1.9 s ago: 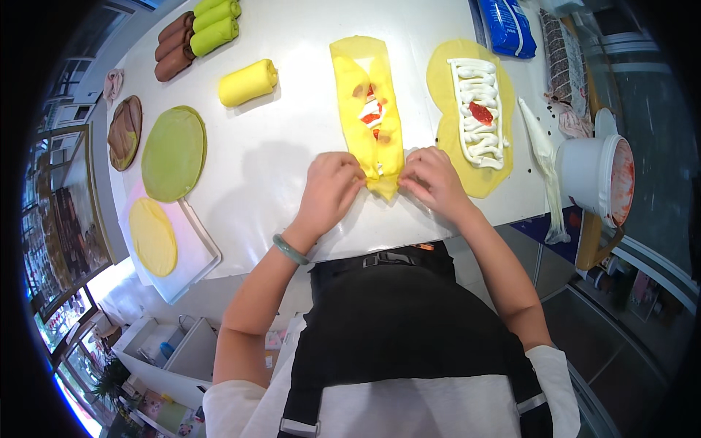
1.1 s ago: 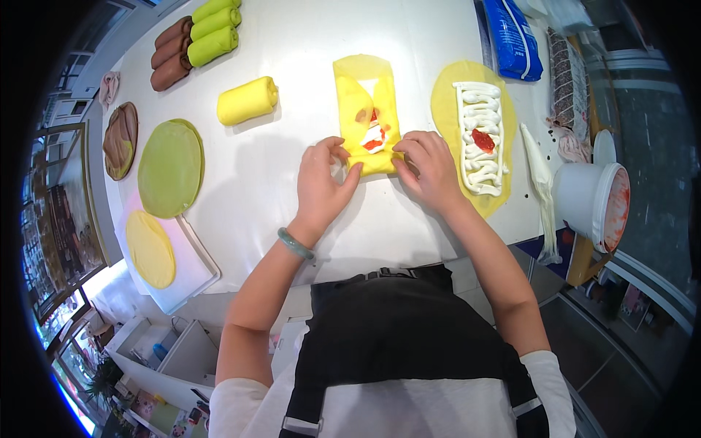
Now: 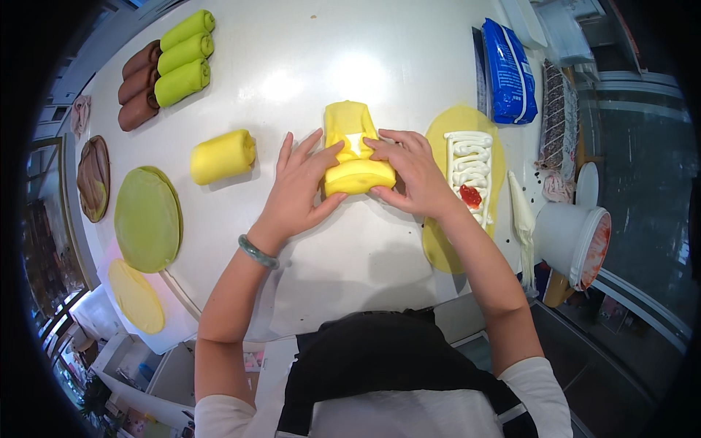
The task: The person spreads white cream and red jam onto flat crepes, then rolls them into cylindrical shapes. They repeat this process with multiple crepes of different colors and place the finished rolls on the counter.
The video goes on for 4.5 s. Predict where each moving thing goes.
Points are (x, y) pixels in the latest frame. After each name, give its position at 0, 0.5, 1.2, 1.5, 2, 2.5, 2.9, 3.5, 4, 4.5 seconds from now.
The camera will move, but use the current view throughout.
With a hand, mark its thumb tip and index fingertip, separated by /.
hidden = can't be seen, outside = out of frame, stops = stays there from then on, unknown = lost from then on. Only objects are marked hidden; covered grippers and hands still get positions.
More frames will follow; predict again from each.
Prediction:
yellow crepe roll with cream and jam: (357, 166) (354, 144) (356, 105) (343, 87) (235, 77) (259, 58) stops
yellow crepe roll: (223, 157) (223, 157) (223, 157) (223, 157) (223, 157) (223, 157) (227, 158) (263, 27) (273, 27) (250, 33)
yellow crepe roll with cream and jam: (468, 184) (468, 184) (468, 184) (468, 184) (468, 184) (468, 184) (468, 184) (468, 184) (468, 184) (460, 206)
left hand: (342, 193)/(339, 156) (338, 148)/(335, 129) (344, 137)/(338, 92) (310, 104)/(319, 70) (216, 94)/(220, 65) (235, 71)/(247, 36) (216, 186)/(210, 130) (236, 47)/(239, 22) (278, 38)/(267, 6) (396, 243)/(394, 234)
right hand: (374, 189)/(374, 157) (376, 149)/(381, 122) (366, 131)/(367, 88) (355, 102)/(347, 66) (266, 90)/(247, 55) (289, 69)/(269, 35) (252, 177)/(228, 129) (279, 41)/(266, 5) (361, 27)/outside (442, 204)/(431, 195)

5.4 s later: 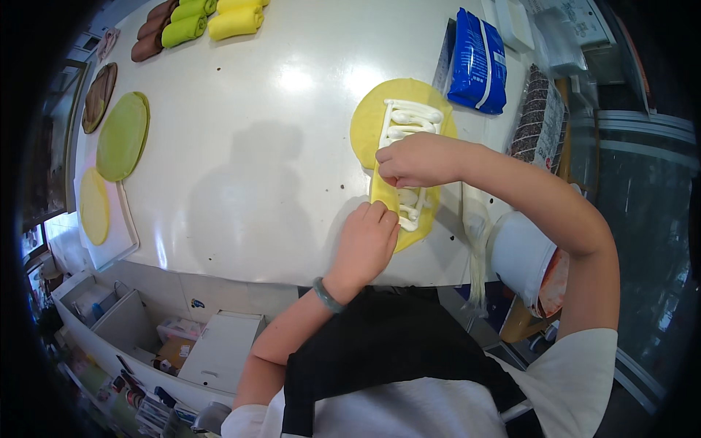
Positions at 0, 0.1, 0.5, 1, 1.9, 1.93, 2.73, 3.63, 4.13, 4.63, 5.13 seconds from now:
yellow crepe roll with cream and jam: (405, 153) (407, 152) (403, 167) (407, 171) (388, 170) (388, 169) (398, 173) (395, 165) (396, 168) (395, 167) (390, 166)
left hand: (396, 229)/(391, 224) (398, 231)/(392, 216) (412, 228)/(381, 168) (414, 185)/(384, 120) (437, 191)/(433, 189) (438, 191)/(433, 189) (435, 169)/(441, 170) (403, 122)/(420, 109) (403, 165)/(395, 114) (391, 217)/(378, 159) (353, 250)/(364, 236)
right hand: (400, 185)/(400, 181) (407, 186)/(407, 181) (360, 123)/(343, 115) (413, 136)/(409, 129) (425, 221)/(432, 221) (425, 221)/(433, 221) (399, 217)/(412, 214) (411, 161)/(419, 159) (390, 174)/(431, 129) (386, 228)/(427, 176) (406, 251)/(407, 240)

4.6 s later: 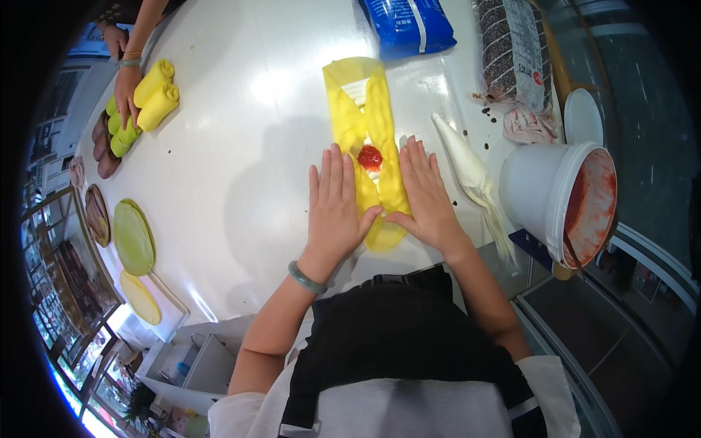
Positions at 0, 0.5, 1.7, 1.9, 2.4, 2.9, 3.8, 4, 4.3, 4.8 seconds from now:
yellow crepe roll with cream and jam: (368, 153) (365, 153) (365, 135) (362, 128) (364, 118) (362, 109) (354, 80) (355, 73) (351, 60) (215, 88)
left hand: (381, 207)/(343, 157) (359, 250)/(364, 234) (357, 188)/(349, 168) (351, 161)/(340, 145) (350, 150)/(340, 117) (345, 117)/(337, 90) (347, 94)/(331, 56) (351, 96)/(336, 51) (336, 84)/(332, 40) (202, 112)/(196, 78)
right hand: (377, 223)/(402, 150) (413, 233)/(407, 223) (396, 184)/(395, 163) (387, 157)/(391, 136) (385, 145)/(385, 106) (379, 118)/(376, 87) (374, 105)/(366, 58) (369, 99)/(360, 45) (368, 77)/(355, 36) (225, 103)/(215, 71)

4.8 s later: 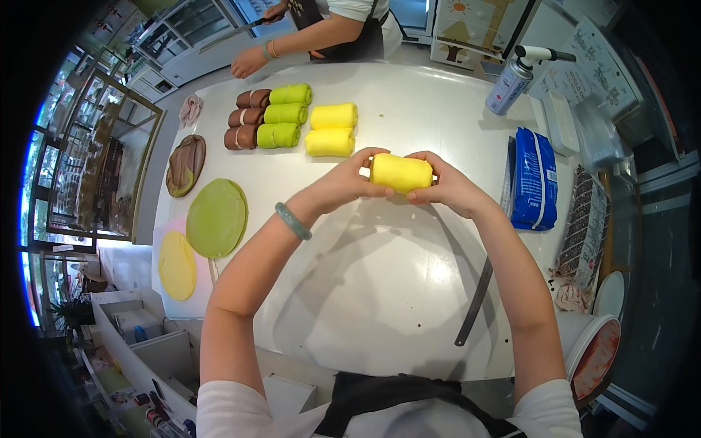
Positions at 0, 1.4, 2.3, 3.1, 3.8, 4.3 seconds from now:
yellow crepe roll with cream and jam: (401, 173) (342, 95) stops
left hand: (389, 187)/(388, 152) (341, 150)/(357, 111) (281, 379)/(263, 360) (168, 246)/(163, 234) (192, 175)/(190, 170) (199, 157)/(196, 156)
right hand: (408, 194)/(404, 158) (378, 350)/(371, 328) (433, 279)/(447, 248) (273, 278)/(271, 262) (203, 148)/(197, 141) (200, 142)/(200, 139)

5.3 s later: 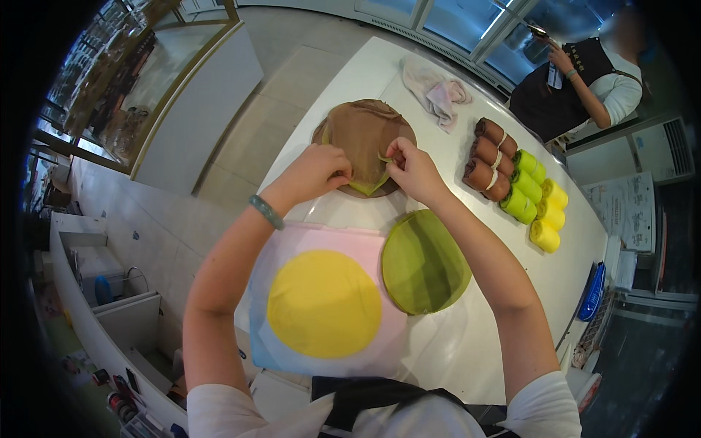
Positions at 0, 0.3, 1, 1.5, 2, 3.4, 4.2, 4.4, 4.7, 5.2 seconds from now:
brown and green marbled crepe: (361, 147) (371, 116) (507, 350) (494, 356) (446, 357) stops
plain brown crepe: hidden (371, 153) (371, 153) (371, 153) (371, 153) (367, 156) (362, 152) (356, 169) (417, 264) (515, 359)
left hand: (346, 183)/(346, 171) (341, 114)/(340, 114) (509, 314)/(502, 310) (481, 331)/(483, 324) (363, 209)/(368, 200) (380, 116)/(388, 107) (340, 124)/(348, 119) (329, 166)/(346, 147) (354, 251)/(359, 236) (497, 338)/(494, 339)
right hand: (388, 164)/(392, 157) (414, 111)/(404, 104) (541, 354)/(543, 355) (474, 389)/(476, 385) (428, 325)/(433, 315) (394, 120)/(399, 115) (385, 139)/(383, 138) (369, 168)/(367, 167) (479, 234)/(468, 227) (543, 346)/(538, 344)

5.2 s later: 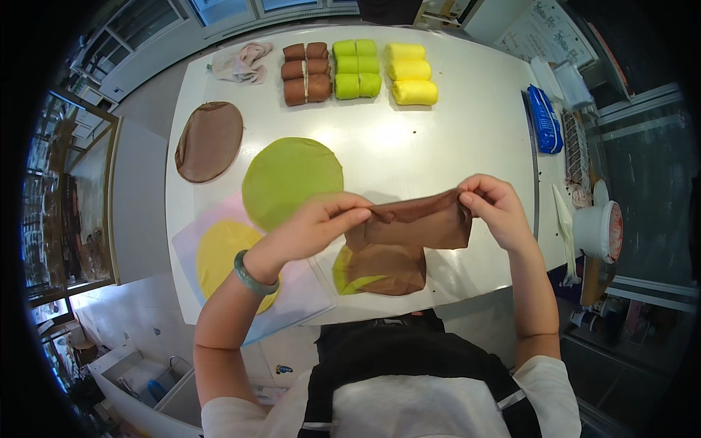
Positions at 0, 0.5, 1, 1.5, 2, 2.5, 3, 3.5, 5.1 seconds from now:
brown and green marbled crepe: (380, 269) (380, 269) (380, 269) (380, 269) (380, 269) (380, 269) (380, 269) (382, 259) (452, 307)
plain brown crepe: (412, 222) (400, 179) (406, 177) (433, 177) (417, 141) (400, 170) (400, 170) (404, 175) (404, 175)
left hand: (364, 211)/(375, 214) (374, 154)/(372, 146) (374, 209)/(377, 198) (386, 188)/(382, 182) (373, 133)/(369, 130) (361, 210)/(369, 199) (355, 161)/(350, 158) (373, 292)/(373, 273) (409, 329)/(413, 319)
right hand: (456, 190)/(451, 193) (430, 163)/(436, 154) (423, 221)/(427, 212) (456, 162)/(456, 164) (454, 134)/(455, 135) (426, 211)/(426, 203) (441, 186)/(438, 178) (408, 294)/(412, 283) (486, 300)/(485, 296)

